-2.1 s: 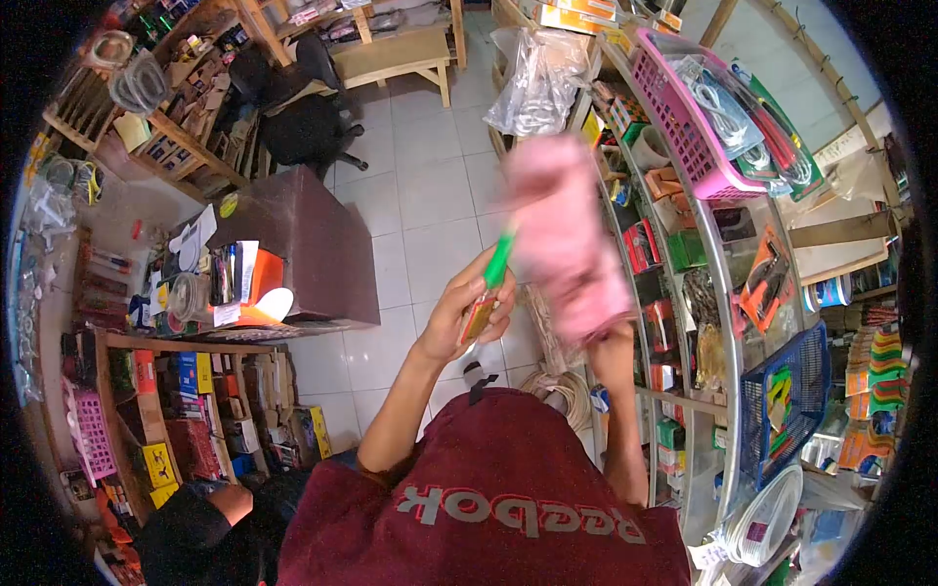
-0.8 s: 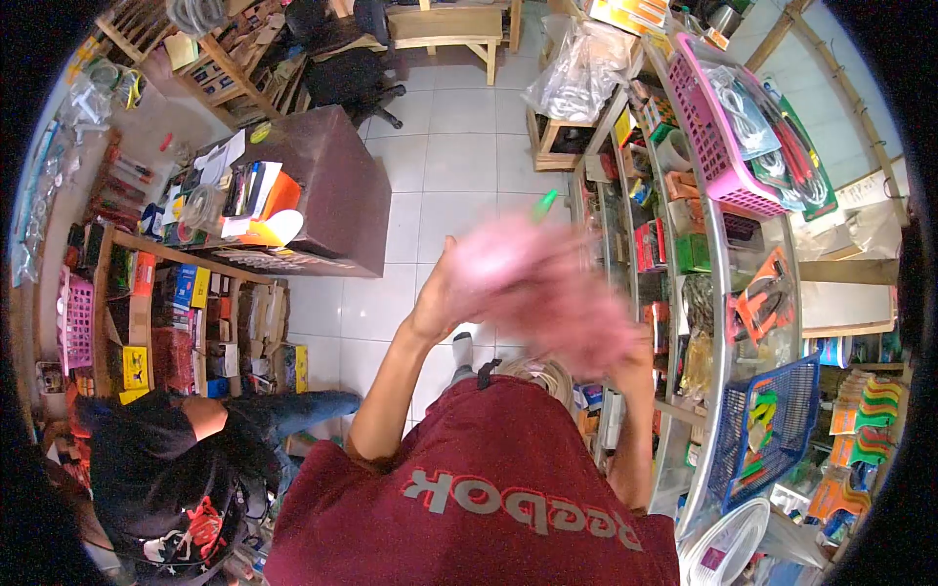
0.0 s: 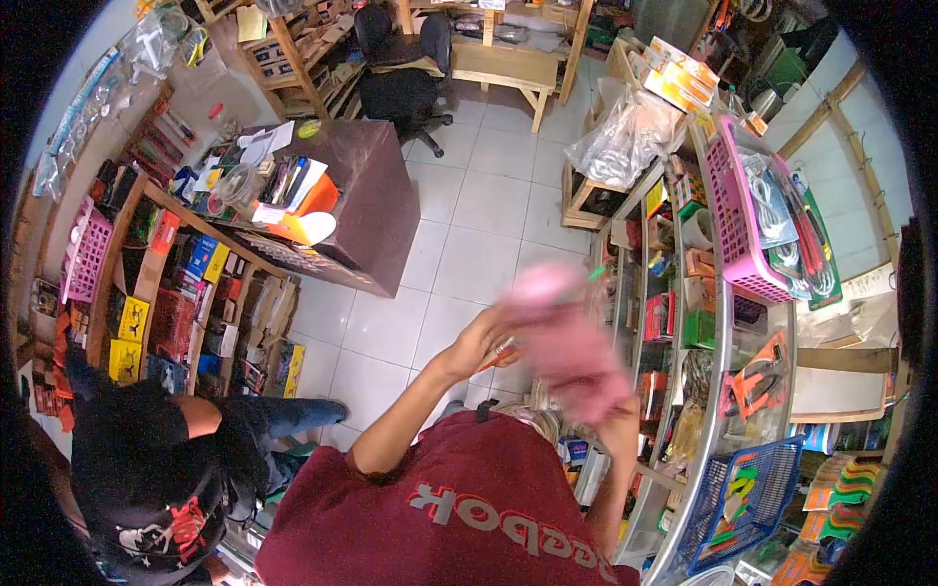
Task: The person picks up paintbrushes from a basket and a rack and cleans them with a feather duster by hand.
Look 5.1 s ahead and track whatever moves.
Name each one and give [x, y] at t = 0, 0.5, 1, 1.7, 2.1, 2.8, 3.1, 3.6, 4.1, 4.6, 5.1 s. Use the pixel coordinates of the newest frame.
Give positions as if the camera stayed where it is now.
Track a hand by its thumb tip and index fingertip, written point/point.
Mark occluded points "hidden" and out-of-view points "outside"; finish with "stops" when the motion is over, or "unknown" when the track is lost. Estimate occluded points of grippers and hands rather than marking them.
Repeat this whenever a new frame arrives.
pink feather duster: [569, 344] [592, 321] [659, 339] [579, 379] [694, 377] [690, 397] [614, 372] [687, 396] [626, 337] [622, 341] [611, 343]
green-handled paintbrush: [557, 303] [517, 315] [547, 362] [659, 358] [666, 370] [660, 359] [674, 300] [628, 292] [567, 257] [533, 245] [534, 256]
left hand: [505, 303]/[545, 300] [511, 347]/[522, 313] [542, 396]/[551, 352] [630, 426]/[633, 376] [651, 403]/[658, 371] [639, 387]/[656, 360] [656, 350]/[672, 338] [627, 319]/[627, 292] [569, 276]/[567, 253] [537, 264]/[535, 240] [525, 258]/[553, 246]
right hand: [604, 400]/[611, 380] [580, 395]/[587, 384] [591, 395]/[593, 378] [615, 424]/[621, 413] [643, 427]/[650, 422] [640, 438]/[648, 431] [612, 443]/[625, 434] [620, 428]/[624, 419] [581, 397]/[589, 389] [578, 398]/[584, 389] [579, 412]/[592, 398]

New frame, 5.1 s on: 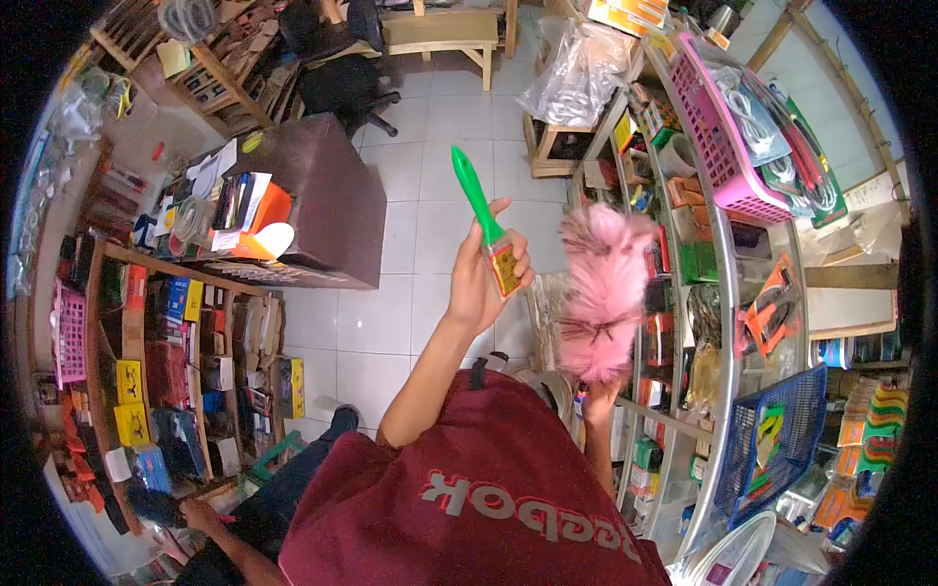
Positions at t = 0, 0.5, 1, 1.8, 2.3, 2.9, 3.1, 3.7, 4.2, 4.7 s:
pink feather duster: [604, 296] [549, 287] [582, 280] [576, 296] [651, 263] [627, 264] [594, 260] [595, 258] [580, 267] [570, 301]
green-handled paintbrush: [487, 220] [467, 210] [491, 236] [466, 222] [481, 225] [455, 222] [452, 217] [445, 216] [469, 194] [568, 192]
left hand: [476, 225]/[508, 203] [473, 232]/[500, 203] [486, 244]/[513, 219] [462, 229]/[493, 201] [478, 234]/[508, 201] [449, 230]/[480, 190] [445, 221]/[474, 184] [436, 219]/[466, 186] [461, 196]/[497, 171] [562, 196]/[596, 176]
right hand: [583, 378]/[595, 360] [558, 357]/[565, 342] [563, 348]/[569, 339] [564, 334]/[577, 317] [592, 326]/[605, 307] [580, 331]/[588, 309] [581, 327]/[593, 305] [566, 329]/[576, 314] [569, 330]/[581, 315] [597, 337]/[625, 318]

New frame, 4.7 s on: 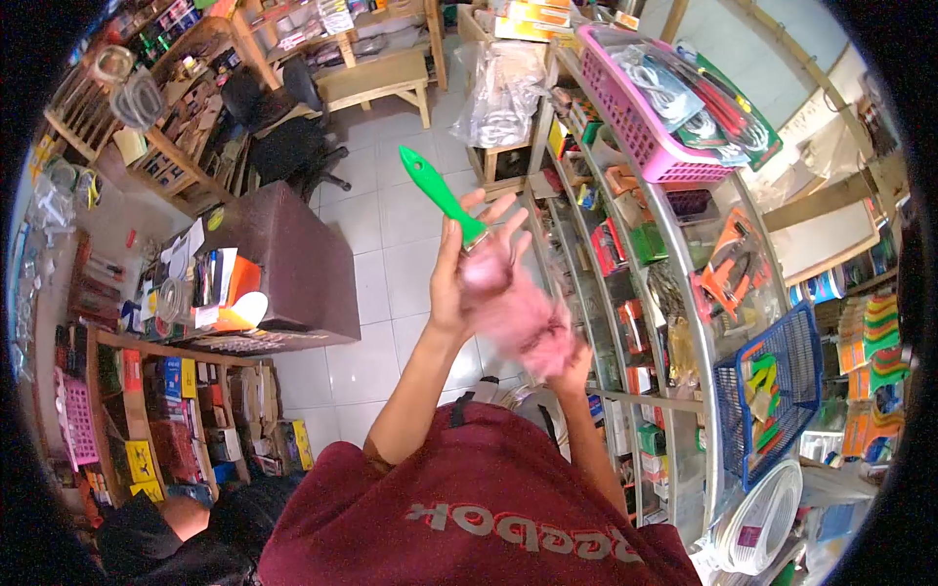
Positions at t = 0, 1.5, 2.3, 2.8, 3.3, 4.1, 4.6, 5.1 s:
pink feather duster: [516, 311] [657, 276] [627, 347] [642, 319] [554, 294] [587, 296] [647, 308] [621, 301]
green-handled paintbrush: [457, 214] [651, 216] [649, 271] [584, 247] [516, 190] [543, 213] [586, 245] [599, 244]
left hand: [450, 219]/[482, 192] [649, 223]/[669, 215] [646, 254]/[661, 283] [576, 232]/[597, 256] [507, 182]/[535, 197] [534, 201]/[564, 212] [581, 233]/[605, 244] [591, 232]/[615, 242]
right hand: [551, 338]/[572, 314] [634, 343]/[651, 325] [633, 400]/[639, 385] [604, 370]/[621, 357] [543, 341]/[562, 336] [574, 345]/[585, 332] [613, 358]/[618, 346] [616, 357]/[625, 348]

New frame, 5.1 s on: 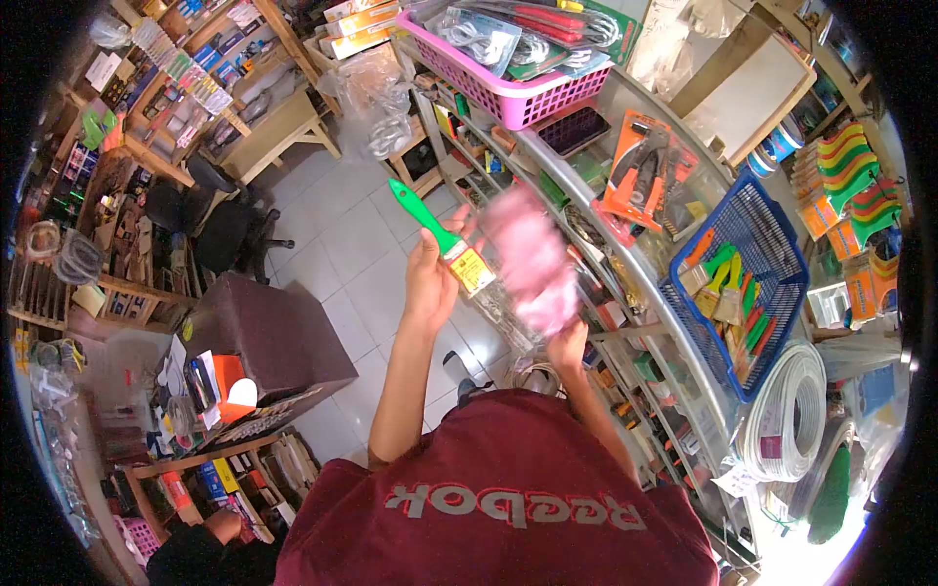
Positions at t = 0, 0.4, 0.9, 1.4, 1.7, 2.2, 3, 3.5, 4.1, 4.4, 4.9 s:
pink feather duster: [529, 261] [542, 263] [576, 235] [507, 291] [512, 290] [606, 246] [512, 301] [611, 245] [635, 242] [620, 252] [562, 274]
green-handled paintbrush: [441, 234] [440, 224] [447, 228] [470, 214] [502, 229] [484, 277] [502, 238] [493, 259] [491, 281] stops
left hand: [424, 229]/[461, 223] [425, 220]/[460, 217] [426, 221]/[468, 226] [456, 237]/[489, 236] [449, 237]/[500, 249] [439, 240]/[501, 255] [471, 255]/[497, 240] [477, 259]/[500, 252] [484, 302]/[503, 271] [487, 326]/[504, 268] [484, 306]/[501, 269]
right hand: [545, 317]/[554, 304] [553, 321]/[556, 305] [569, 306]/[571, 294] [560, 319]/[567, 308] [563, 322]/[563, 313] [581, 309]/[578, 300] [572, 313]/[572, 306] [584, 307]/[589, 291] [605, 311]/[604, 299] [596, 317]/[599, 304] [576, 324]/[581, 313]

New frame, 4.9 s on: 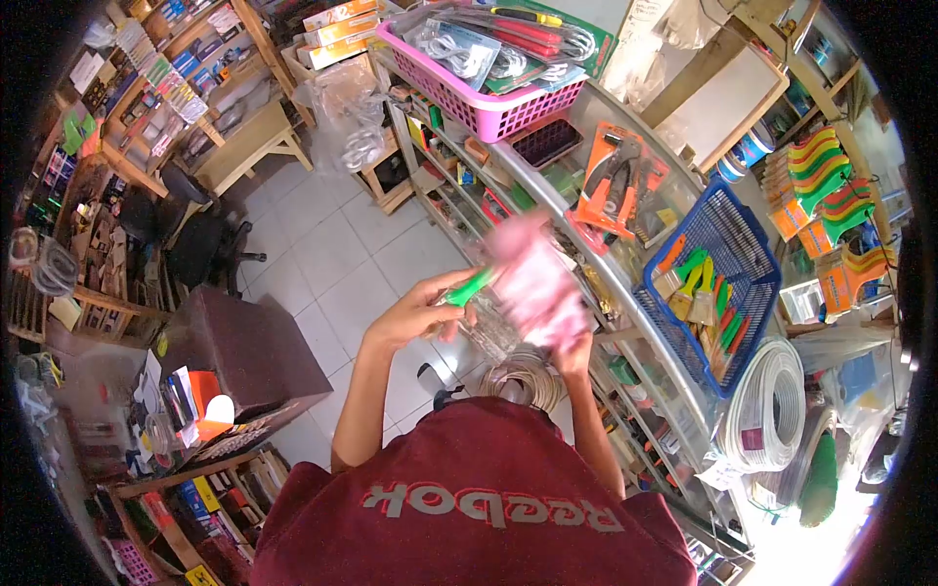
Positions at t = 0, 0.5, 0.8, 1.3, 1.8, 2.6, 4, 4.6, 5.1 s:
pink feather duster: [536, 283] [518, 301] [549, 289] [596, 257] [493, 315] [479, 262] [897, 293] hidden hidden
green-handled paintbrush: [465, 293] [454, 295] [466, 288] [465, 278] [445, 212] [328, 191] [841, 190] hidden hidden
left hand: [465, 317]/[479, 280] [435, 285]/[469, 265] [444, 304]/[470, 280] [465, 304]/[476, 268] [447, 228]/[451, 201] [322, 196]/[336, 169] [585, 149]/[585, 117] [575, 156]/[565, 115] [577, 154]/[566, 115]
right hand: [552, 332]/[556, 321] [554, 341]/[558, 324] [552, 332]/[559, 318] [570, 322]/[573, 314] [562, 343]/[556, 332] [453, 325]/[455, 316] [786, 256]/[799, 244] unknown

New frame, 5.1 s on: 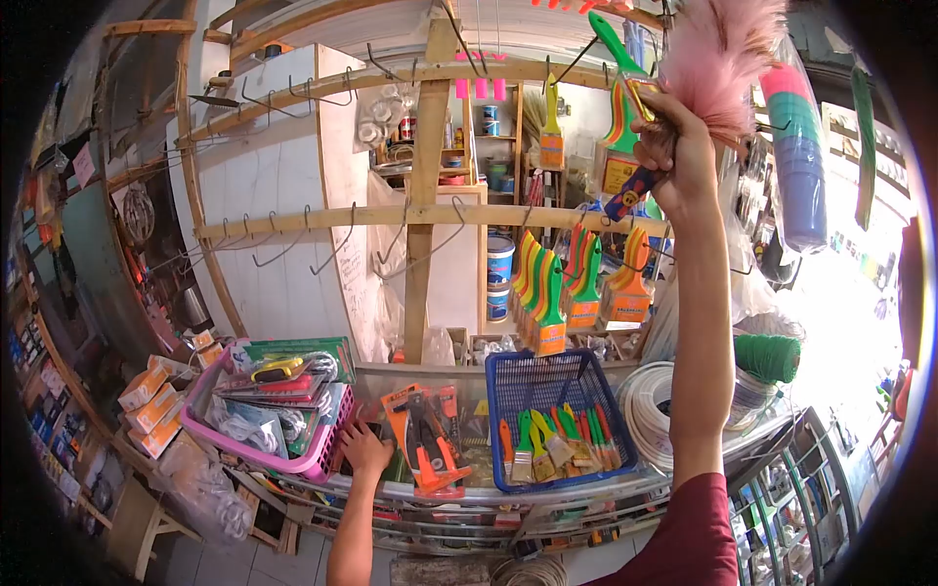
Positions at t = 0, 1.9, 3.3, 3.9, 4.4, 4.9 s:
pink feather duster: [714, 70] hidden [421, 539] outside [415, 552] outside
yellow-handled paintbrush: [553, 438] [553, 438] outside outside outside outside

